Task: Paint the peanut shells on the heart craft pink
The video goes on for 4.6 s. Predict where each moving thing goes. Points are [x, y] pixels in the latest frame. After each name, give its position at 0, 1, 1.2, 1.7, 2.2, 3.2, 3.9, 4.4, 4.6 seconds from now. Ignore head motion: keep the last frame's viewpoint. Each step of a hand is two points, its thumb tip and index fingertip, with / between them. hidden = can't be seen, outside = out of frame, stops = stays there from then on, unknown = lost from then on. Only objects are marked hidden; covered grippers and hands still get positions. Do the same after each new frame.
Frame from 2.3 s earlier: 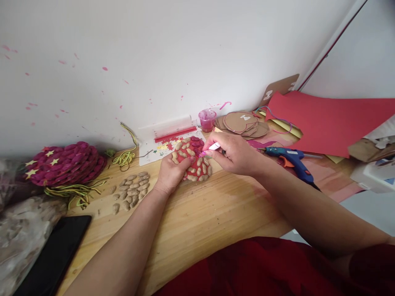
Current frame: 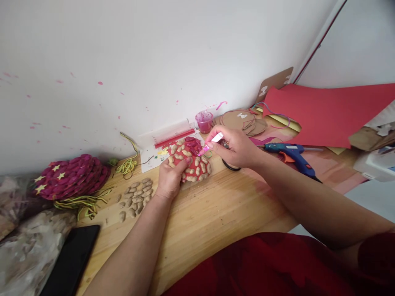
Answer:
white and pink paintbrush: [211, 144] [212, 141] [215, 138] [214, 139] [214, 136] [218, 137] stops
right hand: [209, 145]/[209, 145] [207, 142]/[209, 141] [210, 138]/[212, 138] [209, 138]/[211, 139] [209, 138]/[211, 137] [213, 133]/[216, 134] stops

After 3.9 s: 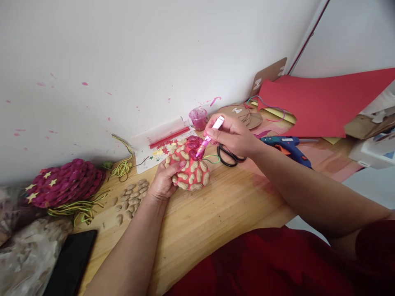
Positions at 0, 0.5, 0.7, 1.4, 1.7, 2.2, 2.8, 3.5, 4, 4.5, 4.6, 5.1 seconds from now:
red craft covered in peanut shells: [189, 164] [190, 164] [189, 164] [189, 164] [184, 159] [186, 159] [186, 157] [183, 149] [180, 148] stops
white and pink paintbrush: [210, 136] [211, 133] [211, 135] [211, 132] [209, 137] [207, 138] [207, 138] [206, 134] [204, 136] [204, 138] [206, 136] [202, 139]
left hand: [188, 163]/[184, 157] [189, 164]/[185, 158] [189, 164]/[186, 157] [188, 163]/[185, 157] [186, 158]/[179, 158] [188, 158]/[182, 157] [187, 156]/[180, 158] [190, 159]/[179, 158] [188, 155]/[178, 156] stops
right hand: [205, 130]/[210, 132] [204, 128]/[209, 130] [204, 131]/[211, 132] [203, 129]/[208, 132] [204, 136]/[208, 138] [202, 138]/[206, 139] [200, 138]/[205, 139] [203, 133]/[204, 133] [202, 136]/[203, 137] [199, 138]/[203, 139] stops

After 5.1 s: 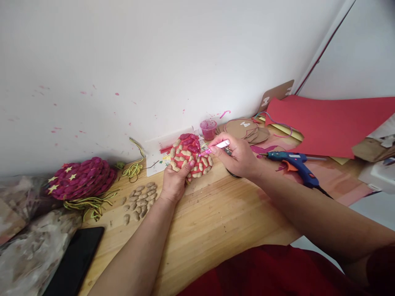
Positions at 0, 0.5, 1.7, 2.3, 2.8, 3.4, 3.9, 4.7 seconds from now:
white and pink paintbrush: [214, 149] [214, 150] [212, 122] [214, 117] [219, 140] [214, 149] stops
left hand: [198, 163]/[189, 162] [199, 164]/[192, 165] [191, 158]/[183, 156] [190, 156]/[184, 157] [196, 160]/[190, 158] [199, 164]/[193, 160] [200, 165]/[196, 165] [197, 164]/[194, 159]
right hand: [212, 149]/[214, 149] [212, 150]/[212, 151] [210, 121]/[212, 121] [211, 114]/[214, 118] [214, 131]/[220, 136] [209, 149]/[213, 150] stops

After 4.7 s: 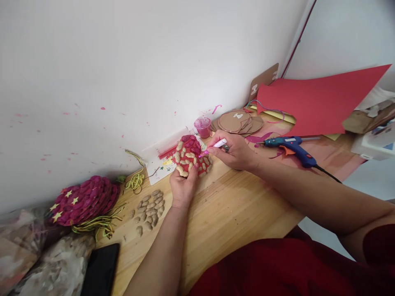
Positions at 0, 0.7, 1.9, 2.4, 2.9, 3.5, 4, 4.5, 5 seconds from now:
white and pink paintbrush: [212, 149] [213, 145] [213, 144] [214, 144] [212, 150] [210, 154] stops
left hand: [198, 164]/[194, 160] [198, 162]/[194, 159] [197, 162]/[193, 161] [199, 163]/[194, 162] [200, 166]/[197, 167] [199, 165]/[195, 166] [197, 164]/[194, 171] [198, 164]/[196, 167] [198, 164]/[195, 171]
right hand: [209, 148]/[212, 148] [208, 145]/[213, 144] [209, 142]/[213, 141] [209, 146]/[212, 145] [207, 152]/[211, 152] [204, 158]/[208, 158] [204, 160]/[208, 160] [204, 157]/[209, 156] [205, 157]/[209, 155]

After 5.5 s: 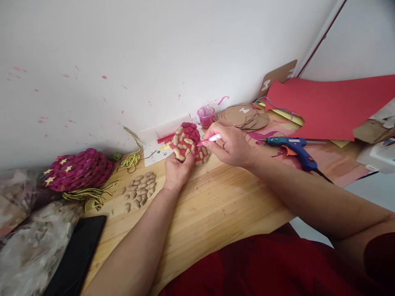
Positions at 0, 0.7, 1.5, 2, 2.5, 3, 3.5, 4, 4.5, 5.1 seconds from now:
right hand: [201, 144]/[206, 144] [200, 146]/[205, 147] [205, 138]/[210, 139] [202, 143]/[205, 144] [202, 145]/[205, 145] [203, 143]/[207, 143] [202, 145]/[206, 145] [205, 141]/[209, 141] [204, 143]/[208, 142] [207, 137]/[211, 137]

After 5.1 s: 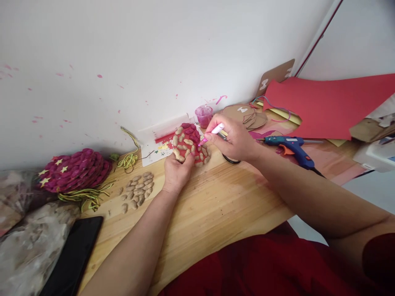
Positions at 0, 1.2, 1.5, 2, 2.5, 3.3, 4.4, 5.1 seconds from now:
white and pink paintbrush: [212, 134] [211, 134] [211, 134] [210, 136] [212, 134] [213, 133] [217, 126] [211, 133]
left hand: [196, 152]/[192, 154] [196, 151]/[189, 157] [195, 150]/[189, 157] [196, 151]/[189, 158] [197, 151]/[189, 157] [196, 149]/[184, 156] [194, 147]/[185, 152] [193, 147]/[184, 152]
right hand: [205, 136]/[209, 136] [207, 133]/[211, 134] [207, 133]/[212, 133] [206, 136]/[210, 135] [206, 134]/[211, 133] [206, 128]/[214, 128] [209, 124]/[216, 126] [206, 130]/[213, 130]

